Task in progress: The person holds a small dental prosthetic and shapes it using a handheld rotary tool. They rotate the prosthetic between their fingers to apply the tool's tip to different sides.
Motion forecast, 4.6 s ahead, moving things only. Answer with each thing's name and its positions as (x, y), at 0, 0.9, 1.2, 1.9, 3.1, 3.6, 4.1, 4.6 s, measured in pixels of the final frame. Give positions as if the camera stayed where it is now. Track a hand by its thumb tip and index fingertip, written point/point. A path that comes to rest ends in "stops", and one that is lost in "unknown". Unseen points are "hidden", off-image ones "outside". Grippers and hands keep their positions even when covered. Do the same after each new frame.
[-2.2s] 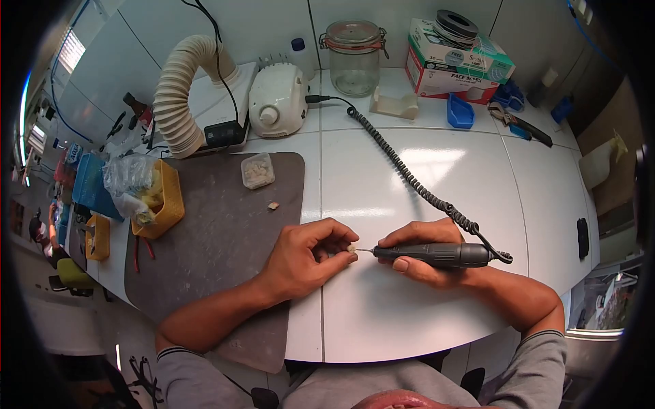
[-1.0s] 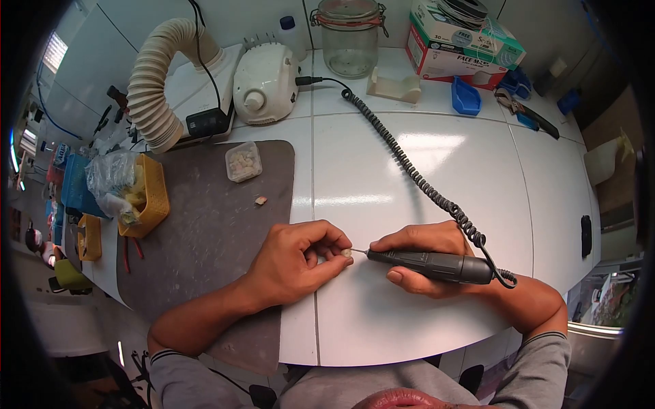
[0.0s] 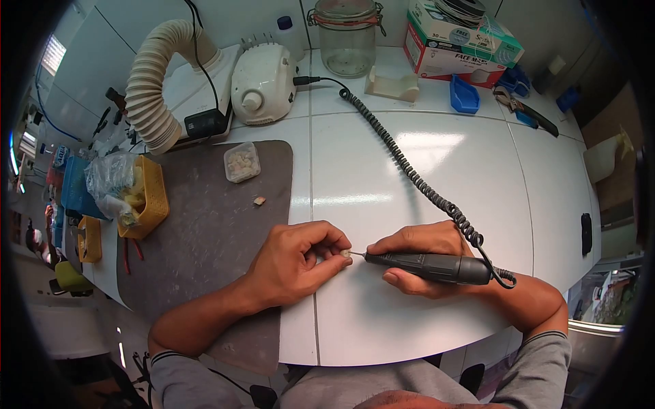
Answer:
dark gray corded rotary handpiece: (430, 266) (431, 266) (431, 265) (430, 267) (430, 267) (432, 269) (433, 268) (445, 252)
right hand: (387, 277)/(374, 249) (387, 276)/(374, 250) (386, 276)/(374, 250) (387, 277)/(374, 253) (387, 278)/(375, 256) (386, 278)/(374, 257) (387, 279)/(376, 257) (402, 265)/(386, 244)

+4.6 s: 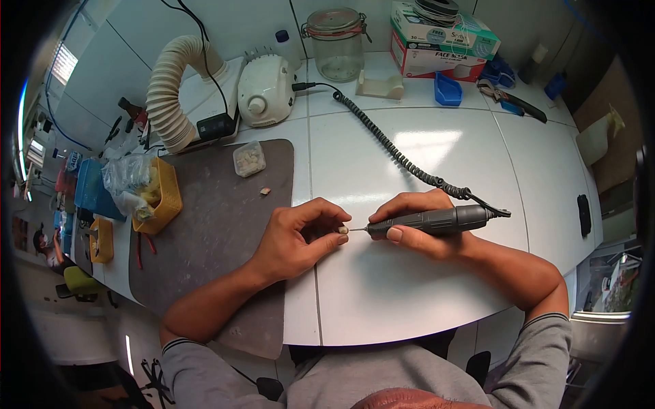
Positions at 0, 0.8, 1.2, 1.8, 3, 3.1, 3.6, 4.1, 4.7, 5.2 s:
dark gray corded rotary handpiece: (430, 222) (420, 236) (420, 237) (422, 237) (439, 192) (438, 192) (430, 209) (429, 212) (431, 204) (439, 196)
left hand: (345, 238)/(344, 223) (345, 242)/(345, 230) (345, 243)/(346, 231) (345, 243)/(345, 232) (341, 235)/(343, 223) (339, 226)/(345, 214) (339, 230)/(343, 219) stops
right hand: (390, 235)/(376, 219) (381, 248)/(368, 227) (379, 249)/(368, 230) (379, 249)/(369, 232) (418, 183)/(389, 199) (417, 186)/(389, 198) (395, 219)/(378, 208) (393, 223)/(377, 211) (397, 220)/(378, 203) (403, 212)/(394, 217)

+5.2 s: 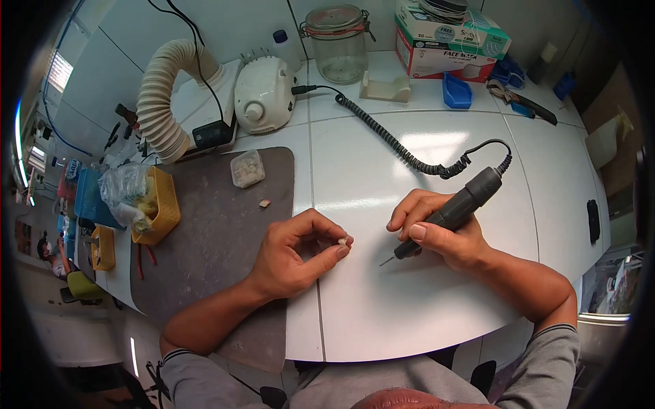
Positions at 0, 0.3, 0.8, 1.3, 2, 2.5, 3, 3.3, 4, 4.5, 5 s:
dark gray corded rotary handpiece: (450, 214) (450, 195) (449, 212) (437, 220) (436, 232) stops
right hand: (411, 232)/(401, 235) (432, 204)/(407, 188) (451, 238)/(413, 232) (404, 234)/(390, 212) (399, 250)/(382, 228) stops

